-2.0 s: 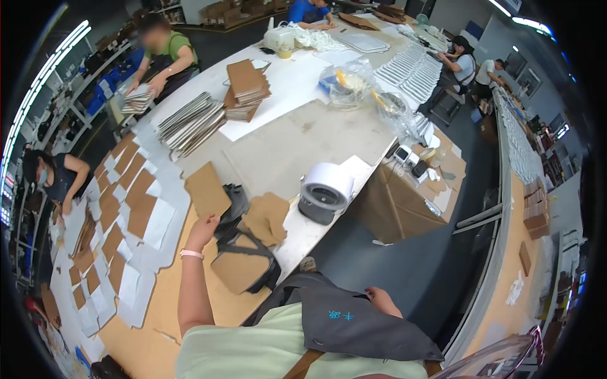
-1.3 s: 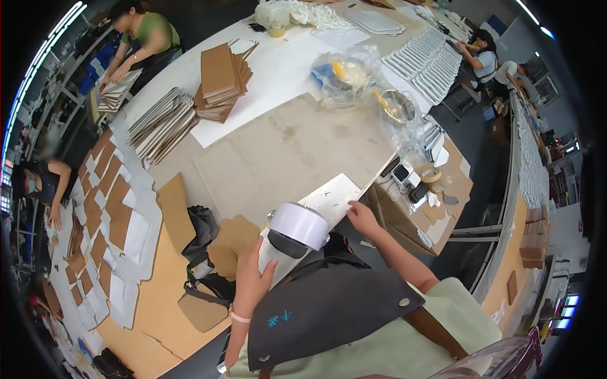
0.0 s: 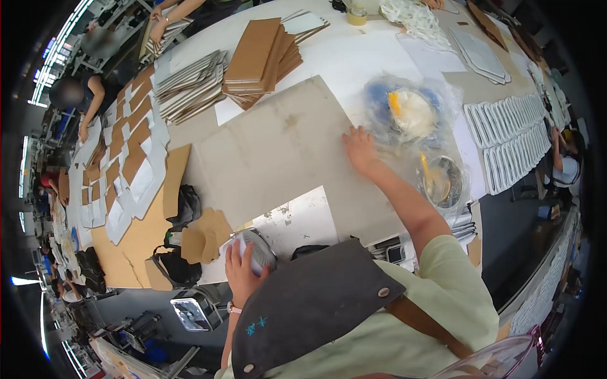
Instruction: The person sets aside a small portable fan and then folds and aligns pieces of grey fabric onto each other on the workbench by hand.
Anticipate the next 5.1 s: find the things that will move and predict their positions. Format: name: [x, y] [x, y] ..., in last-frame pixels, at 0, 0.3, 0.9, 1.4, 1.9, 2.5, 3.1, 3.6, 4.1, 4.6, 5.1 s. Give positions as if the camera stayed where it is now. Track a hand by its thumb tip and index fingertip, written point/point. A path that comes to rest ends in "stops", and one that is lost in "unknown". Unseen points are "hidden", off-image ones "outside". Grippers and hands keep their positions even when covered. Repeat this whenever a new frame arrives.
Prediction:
small white portable fan: [249, 252] [248, 251] [251, 257] [251, 257] [251, 257] [248, 249] [247, 251] [240, 260] [241, 265] [234, 263] [237, 263]
large grey board sheet: [280, 149] [279, 154] [273, 156] [283, 161] [287, 160] [295, 159] stops
left hand: [266, 268]/[251, 244] [262, 271]/[248, 246] [238, 216]/[229, 209] [240, 218]/[231, 208] [228, 216]/[230, 209] [265, 261]/[244, 239] [264, 261]/[244, 239] [243, 267]/[219, 254] [236, 281]/[240, 273] [252, 263]/[236, 247] [253, 266]/[236, 248]
right hand: [351, 148]/[347, 134] [368, 155]/[368, 153] [346, 150]/[350, 132] [366, 157]/[361, 143] [365, 157]/[367, 153] [371, 163]/[372, 159] [383, 144]/[383, 139] [380, 142]/[382, 141] [261, 264]/[252, 243] [242, 286]/[225, 259] [240, 275]/[232, 247]

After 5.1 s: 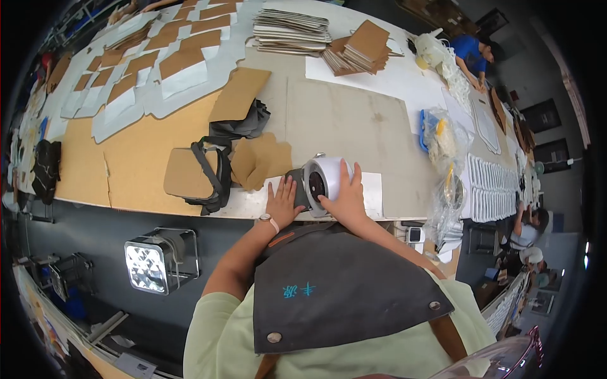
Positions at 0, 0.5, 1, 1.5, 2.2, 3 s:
small white portable fan: [324, 184] [367, 202] [405, 284] [418, 308] [422, 308] hidden
stack of dark grey fabric pieces: [296, 188] [308, 186] [306, 189] [315, 191] [315, 186] [317, 192]
left hand: [303, 207]/[293, 182] [302, 207]/[296, 181] [290, 201]/[294, 181] [300, 199]/[305, 183] [312, 213]/[325, 202] [309, 202]/[315, 187]
right hand: [324, 197]/[345, 160] [387, 207]/[404, 180] [416, 293]/[433, 285] [421, 316]/[439, 312] [425, 318]/[442, 310] [430, 267]/[450, 255]

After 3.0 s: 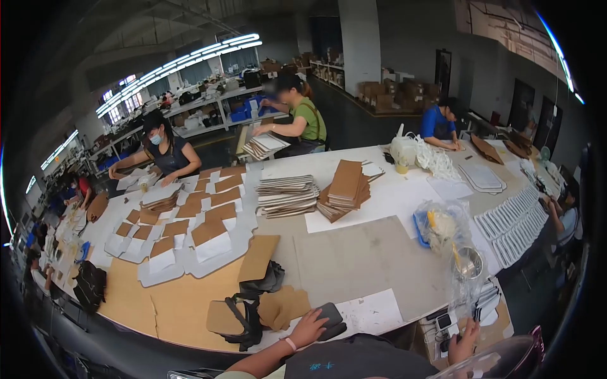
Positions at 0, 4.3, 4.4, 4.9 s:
right hand: [458, 340]/[472, 319] [426, 377]/[423, 367] [423, 377]/[418, 366] [406, 369]/[402, 356]

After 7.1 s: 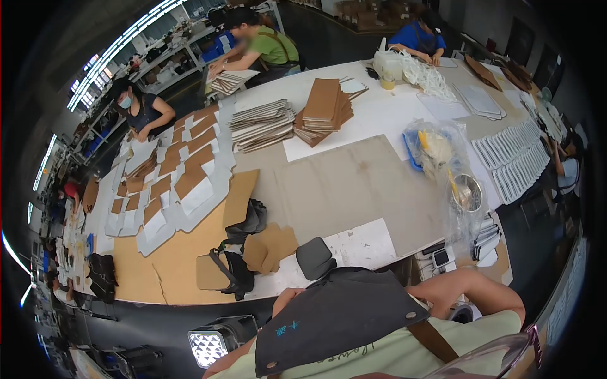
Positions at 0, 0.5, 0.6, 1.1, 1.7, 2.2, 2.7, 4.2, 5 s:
small white portable fan: [462, 313] [462, 313] [462, 313] [468, 322] [465, 325] [420, 276] [316, 247] [305, 243] [309, 246]
left hand: [302, 294]/[303, 293] [317, 274]/[321, 274] [322, 274]/[325, 273] [348, 275]/[350, 273] [341, 273]/[343, 269] [337, 271]/[339, 261] [293, 241]/[286, 221] [273, 267]/[256, 232] [267, 259]/[262, 229]
right hand: [426, 319]/[392, 301] [502, 259]/[502, 240] [512, 275]/[519, 270] [471, 317]/[485, 311] [473, 318]/[482, 307] [430, 263]/[429, 247] [300, 225]/[296, 216] [329, 262]/[325, 209] [332, 265]/[337, 209]

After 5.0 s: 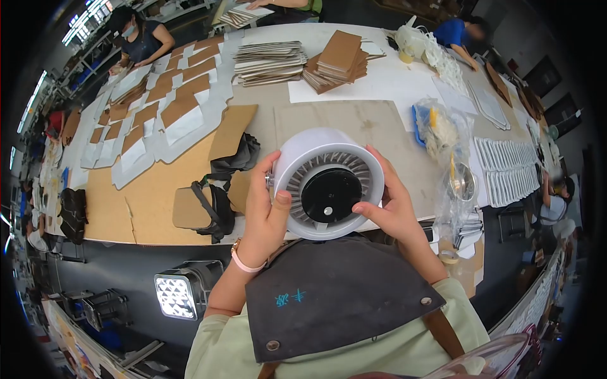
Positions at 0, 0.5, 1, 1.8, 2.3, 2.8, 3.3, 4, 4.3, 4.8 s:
small white portable fan: [328, 186] [325, 191] [327, 188] [350, 170] [386, 161] [408, 166] [435, 215] [441, 323] [445, 313] [442, 304]
left hand: [285, 191]/[277, 156] [289, 181]/[280, 157] [279, 173]/[285, 157] [302, 183]/[290, 145] [342, 183]/[313, 140] [386, 197]/[351, 151] [409, 228]/[410, 192] [376, 225]/[380, 221] [367, 229]/[370, 226] [362, 226]/[364, 224]
right hand: [352, 211]/[367, 150] [350, 208]/[361, 153] [348, 205]/[363, 152] [364, 198]/[379, 141] [394, 188]/[407, 135] [416, 196]/[420, 135] [437, 232]/[448, 187] [444, 325]/[458, 329] [446, 319]/[464, 322] [438, 311]/[462, 308]

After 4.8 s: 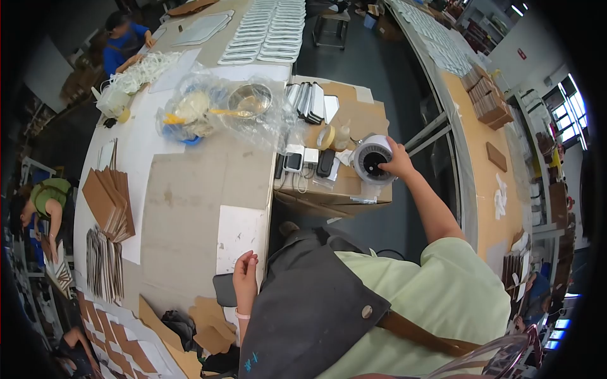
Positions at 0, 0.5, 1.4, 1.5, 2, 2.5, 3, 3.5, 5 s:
left hand: [251, 259]/[252, 252] [251, 253]/[252, 248] [243, 277]/[223, 276] [247, 279]/[226, 281] [259, 287]/[238, 287] [250, 284]/[227, 286] [254, 287]/[230, 289] [251, 290]/[230, 291] [252, 296]/[233, 289]
right hand: [381, 168]/[388, 137] [383, 170]/[391, 139] [370, 167]/[367, 152] [370, 165]/[367, 153] [347, 153]/[345, 141] [353, 168]/[350, 155] [317, 184]/[316, 170] [261, 211]/[253, 211] [222, 213]/[211, 195]

